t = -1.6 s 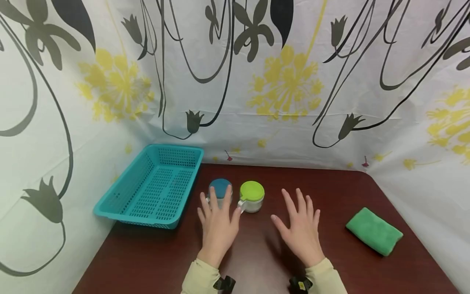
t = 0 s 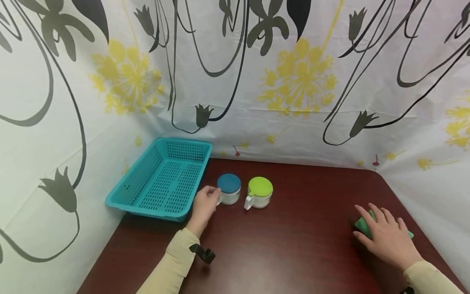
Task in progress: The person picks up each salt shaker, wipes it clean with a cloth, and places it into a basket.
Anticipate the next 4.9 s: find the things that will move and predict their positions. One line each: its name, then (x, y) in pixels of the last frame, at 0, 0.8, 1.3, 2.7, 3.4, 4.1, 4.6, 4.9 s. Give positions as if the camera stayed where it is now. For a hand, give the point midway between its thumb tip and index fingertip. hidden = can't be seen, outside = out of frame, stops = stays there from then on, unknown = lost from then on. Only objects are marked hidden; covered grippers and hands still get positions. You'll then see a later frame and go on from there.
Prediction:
blue-lidded salt shaker: (229, 188) (229, 188) (230, 189) (237, 192) (245, 197) (256, 205) (250, 208) (253, 208)
folded green cloth: (369, 225) (369, 225) (378, 224) (365, 215) (329, 200) (292, 198) (280, 209) (273, 215)
left hand: (224, 190) (226, 192) (226, 192) (230, 195) (237, 201) (251, 206) (257, 209) (259, 212)
right hand: (358, 219) (371, 223) (370, 223) (360, 215) (323, 199) (284, 197) (276, 203) (265, 213)

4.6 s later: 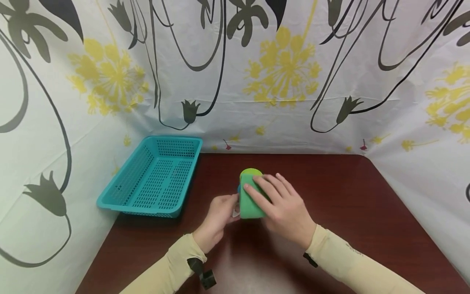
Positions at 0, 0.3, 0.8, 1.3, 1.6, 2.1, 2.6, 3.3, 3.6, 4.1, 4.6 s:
blue-lidded salt shaker: (238, 200) (241, 200) (245, 200) (250, 200) (250, 202) (252, 204) (253, 206) (254, 207) (258, 217) stops
folded green cloth: (252, 198) (250, 205) (253, 207) (271, 197) (270, 199) (251, 210) (266, 198) (269, 196) (260, 199) (251, 205) (255, 201)
left hand: (246, 201) (248, 203) (249, 205) (247, 204) (248, 206) (252, 205) (248, 210) (251, 211) (252, 212) (255, 211) (252, 214)
right hand: (262, 194) (253, 204) (261, 203) (279, 194) (279, 196) (258, 204) (272, 195) (275, 191) (266, 193) (257, 200) (260, 199)

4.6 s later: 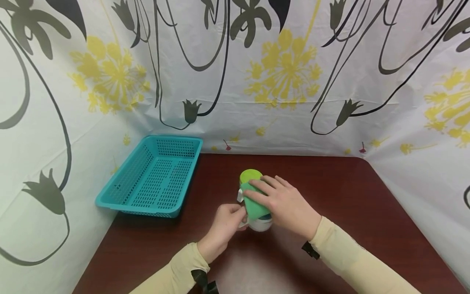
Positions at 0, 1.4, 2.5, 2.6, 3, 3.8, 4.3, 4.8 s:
blue-lidded salt shaker: (260, 221) (249, 179) (249, 184) (249, 183) (244, 183) (237, 181) (239, 183) (243, 187)
folded green cloth: (256, 202) (251, 203) (256, 217) (259, 212) (259, 200) (256, 210) (259, 211) (270, 194)
left hand: (252, 214) (240, 199) (241, 191) (241, 191) (242, 189) (234, 185) (236, 187) (239, 191)
right hand: (261, 199) (252, 201) (254, 220) (256, 215) (263, 197) (263, 209) (265, 209) (275, 192)

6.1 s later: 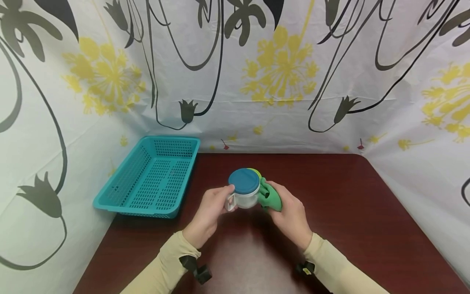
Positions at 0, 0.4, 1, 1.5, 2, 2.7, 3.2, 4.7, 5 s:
blue-lidded salt shaker: (245, 187) (246, 189) (249, 194) (252, 196) (249, 191) (257, 203) (259, 205) (252, 201) (258, 207)
folded green cloth: (269, 195) (272, 192) (277, 177) (273, 177) (273, 193) (277, 177) (275, 178) (274, 187) (272, 182)
left hand: (240, 191) (241, 192) (242, 197) (244, 198) (243, 194) (248, 205) (252, 206) (244, 201) (249, 206)
right hand: (270, 194) (274, 189) (279, 173) (274, 174) (271, 189) (276, 174) (274, 175) (273, 185) (272, 179)

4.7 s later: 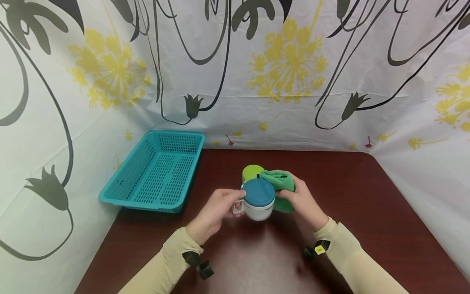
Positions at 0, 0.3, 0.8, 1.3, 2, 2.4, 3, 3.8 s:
blue-lidded salt shaker: (258, 198) (263, 205) (270, 214) (268, 210) (260, 199) (250, 197) (247, 186) (218, 159)
folded green cloth: (280, 185) (278, 180) (265, 188) (282, 198) (282, 187) (266, 190) (262, 202) (285, 198)
left hand: (249, 198) (254, 203) (258, 211) (257, 205) (250, 198) (247, 196) (242, 192) (208, 161)
right hand: (278, 182) (278, 177) (269, 183) (276, 187) (283, 185) (270, 191) (263, 209) (289, 201)

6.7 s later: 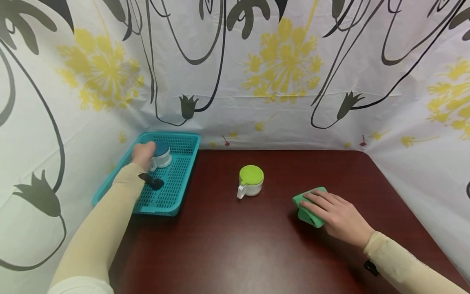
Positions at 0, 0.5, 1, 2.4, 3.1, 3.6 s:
green-lidded salt shaker: (251, 180) (251, 180) (251, 180) (251, 179) (253, 183) (257, 190)
folded green cloth: (311, 207) (311, 206) (310, 205) (289, 180) (284, 179) (278, 177)
left hand: (153, 149) (175, 139) (210, 150) (248, 183) (249, 188) (255, 195)
right hand: (318, 207) (317, 206) (316, 205) (298, 178) (292, 177) (285, 174)

